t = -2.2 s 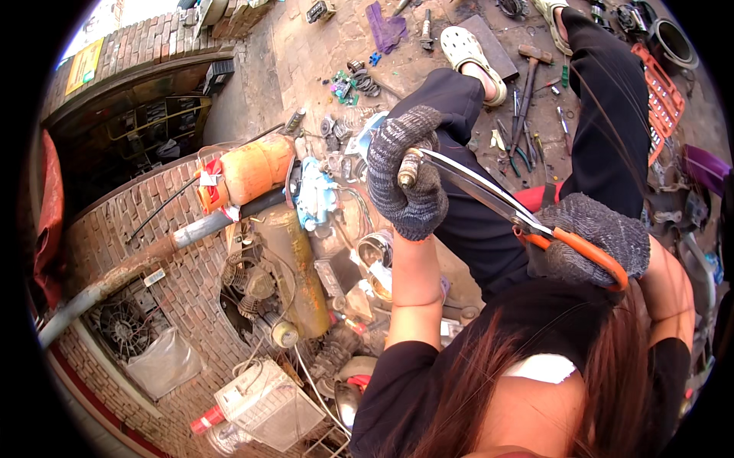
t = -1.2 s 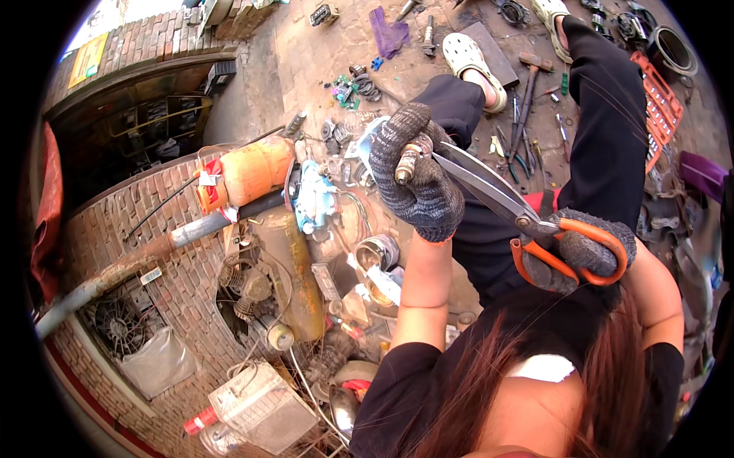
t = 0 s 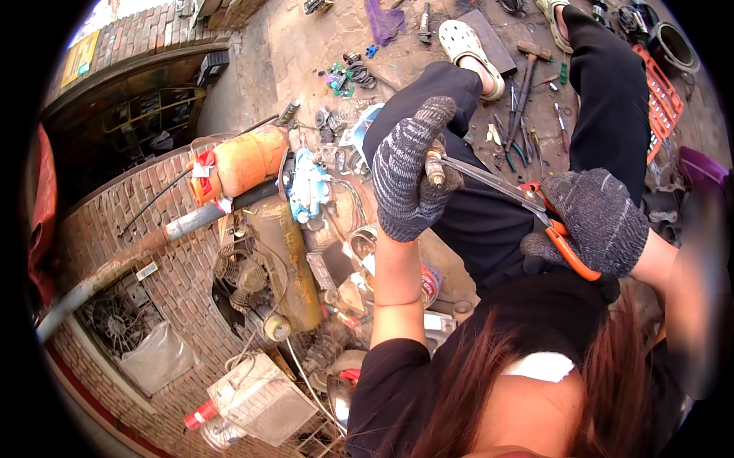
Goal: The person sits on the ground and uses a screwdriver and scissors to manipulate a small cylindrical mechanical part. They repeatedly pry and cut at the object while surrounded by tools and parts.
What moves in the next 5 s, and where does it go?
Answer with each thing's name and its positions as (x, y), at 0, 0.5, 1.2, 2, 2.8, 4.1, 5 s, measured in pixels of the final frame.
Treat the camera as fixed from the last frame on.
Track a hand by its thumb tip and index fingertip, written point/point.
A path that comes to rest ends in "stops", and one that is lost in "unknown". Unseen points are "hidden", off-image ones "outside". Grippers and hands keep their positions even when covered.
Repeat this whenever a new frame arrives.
orange-handled scissors: (532, 205) (528, 178) (571, 134) (550, 140) (527, 159) (551, 165) (540, 175)
small cylindrical metal part: (435, 163) (438, 117) (448, 121) (441, 134) (416, 150) (432, 151) (439, 154)
left hand: (450, 158)/(447, 109) (444, 120)/(440, 99) (430, 124)/(454, 120) (423, 145)/(433, 123) (405, 146)/(419, 154) (419, 151)/(449, 133) (425, 152)/(456, 148)
right hand: (550, 232)/(554, 200) (526, 204)/(532, 177) (585, 184)/(586, 123) (603, 178)/(583, 116) (551, 189)/(561, 163) (603, 220)/(591, 187) (583, 205)/(568, 202)

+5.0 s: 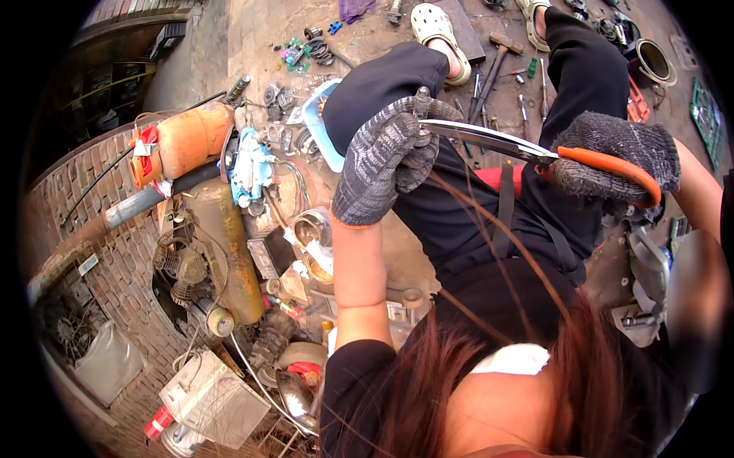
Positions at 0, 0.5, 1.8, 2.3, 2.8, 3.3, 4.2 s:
orange-handled scissors: (526, 150) (520, 167) (532, 103) (543, 50) (426, 135) (309, 237) (542, 171)
small cylindrical metal part: (421, 118) (414, 123) (484, 93) (455, 82) (474, 73) (476, 72) (424, 100)
left hand: (408, 111)/(437, 114) (436, 146)/(429, 105) (481, 97)/(468, 78) (430, 90)/(466, 78) (464, 89)/(476, 61) (472, 89)/(475, 63) (416, 108)/(428, 86)
right hand: (572, 182)/(553, 180) (554, 205)/(542, 190) (553, 131)/(525, 145) (545, 108)/(543, 70) (500, 133)/(492, 96) (458, 157)/(449, 128) (539, 215)/(525, 178)

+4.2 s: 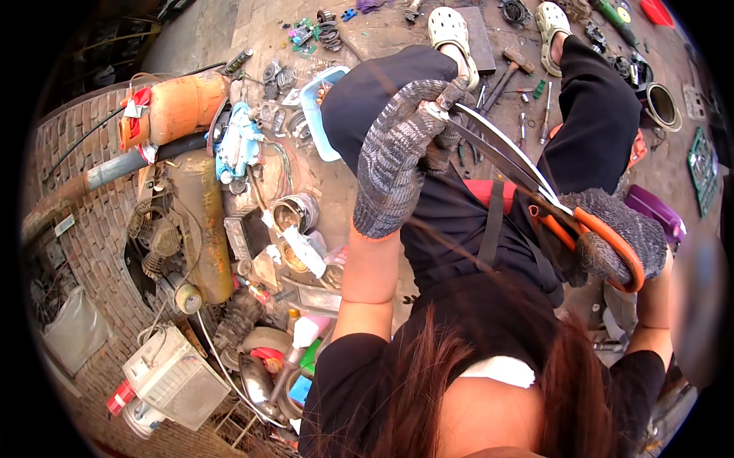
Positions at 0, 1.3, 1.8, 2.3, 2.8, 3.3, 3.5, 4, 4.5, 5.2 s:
orange-handled scissors: (546, 197) (529, 194) (516, 193) (502, 204) (508, 205) (497, 195) (494, 195) (494, 193) (616, 127) (511, 171)
small cylindrical metal part: (440, 105) (437, 107) (436, 109) (452, 102) (458, 94) (482, 84) (476, 78) (440, 81) (429, 90) (450, 72)
left hand: (432, 113)/(446, 92) (436, 123)/(440, 92) (436, 129)/(442, 89) (445, 109)/(444, 88) (478, 92)/(465, 62) (458, 73)/(455, 71) (433, 64)/(445, 58) (373, 46)/(412, 56) (391, 57)/(427, 68) (417, 52)/(454, 67)
right hand: (537, 238)/(528, 201) (557, 250)/(543, 220) (546, 226)/(523, 224) (501, 232)/(490, 225) (523, 230)/(490, 229) (498, 232)/(473, 228) (511, 219)/(483, 224) (518, 210)/(486, 203) (595, 164)/(565, 144) (571, 165)/(543, 144)

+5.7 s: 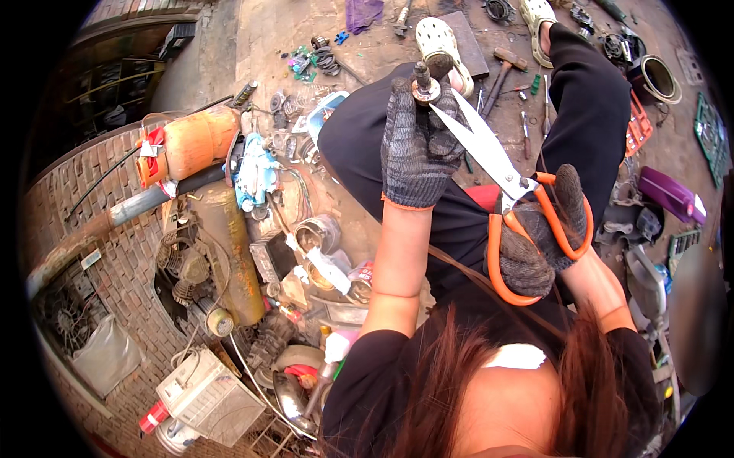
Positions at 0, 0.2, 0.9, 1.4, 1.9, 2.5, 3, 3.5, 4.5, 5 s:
orange-handled scissors: (514, 184) (508, 189) (494, 184) (608, 101) (563, 77) (558, 70) (558, 113) (514, 211) (496, 200) (488, 209)
small cylindrical metal part: (424, 87) (424, 86) (414, 90) (430, 109) (454, 126) (442, 123) (404, 118) (405, 127) (400, 127) (407, 127)
left hand: (392, 83)/(429, 77) (401, 83)/(433, 71) (383, 100)/(398, 87) (403, 115)/(414, 98) (463, 136)/(453, 109) (448, 139)/(430, 107) (392, 128)/(410, 101) (399, 142)/(398, 110) (397, 143)/(385, 115) (410, 142)/(397, 108)
right hand: (539, 188)/(519, 161) (537, 195)/(517, 167) (522, 209)/(495, 189) (483, 154)/(504, 107) (477, 133)/(483, 104) (481, 145)/(470, 120) (499, 180)/(499, 157) (528, 269)/(506, 225) (521, 228)/(494, 217) (524, 221)/(491, 222)

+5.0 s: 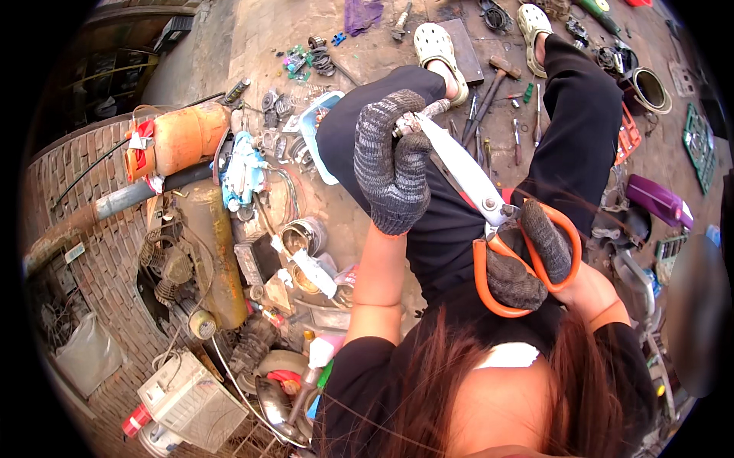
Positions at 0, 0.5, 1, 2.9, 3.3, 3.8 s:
orange-handled scissors: (490, 205) (492, 190) (501, 191) (485, 174) (484, 175) (470, 180)
small cylindrical metal part: (417, 118) (453, 99) (441, 98) (413, 91) stops
left hand: (420, 132)/(408, 99) (422, 92)/(442, 89) (422, 97)/(420, 84) (394, 94)/(400, 73) (385, 94)/(394, 75) (381, 98)/(386, 78)
right hand: (526, 218)/(493, 219) (496, 230)/(480, 226) (521, 253)/(498, 233) (516, 229)/(490, 206) (521, 202)/(486, 197) (503, 197)/(468, 200)

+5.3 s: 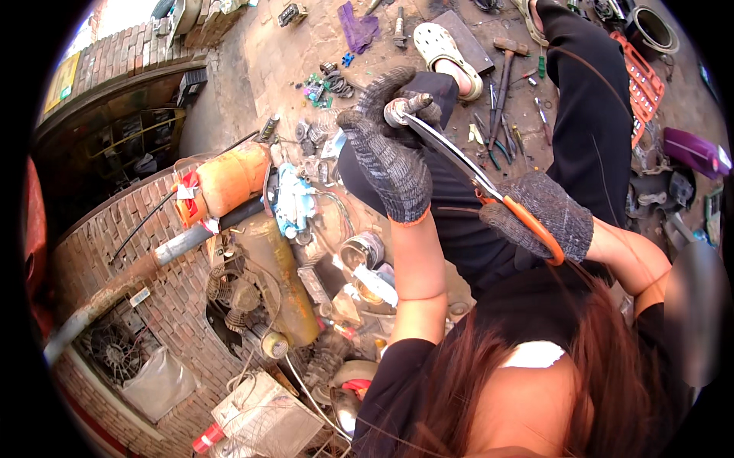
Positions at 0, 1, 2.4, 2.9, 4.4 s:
orange-handled scissors: (482, 184) (489, 151) (494, 169) (489, 175) (491, 176)
small cylindrical metal part: (403, 110) (423, 111) (414, 115) (419, 116) (410, 98)
left hand: (347, 104)/(396, 84) (397, 129)/(426, 123) (389, 107)/(417, 105) (393, 110)/(410, 105) (383, 108)/(400, 94)
right hand: (503, 229)/(479, 208) (499, 191)/(476, 176) (514, 217)/(503, 196) (508, 209)/(500, 187) (510, 209)/(482, 192)

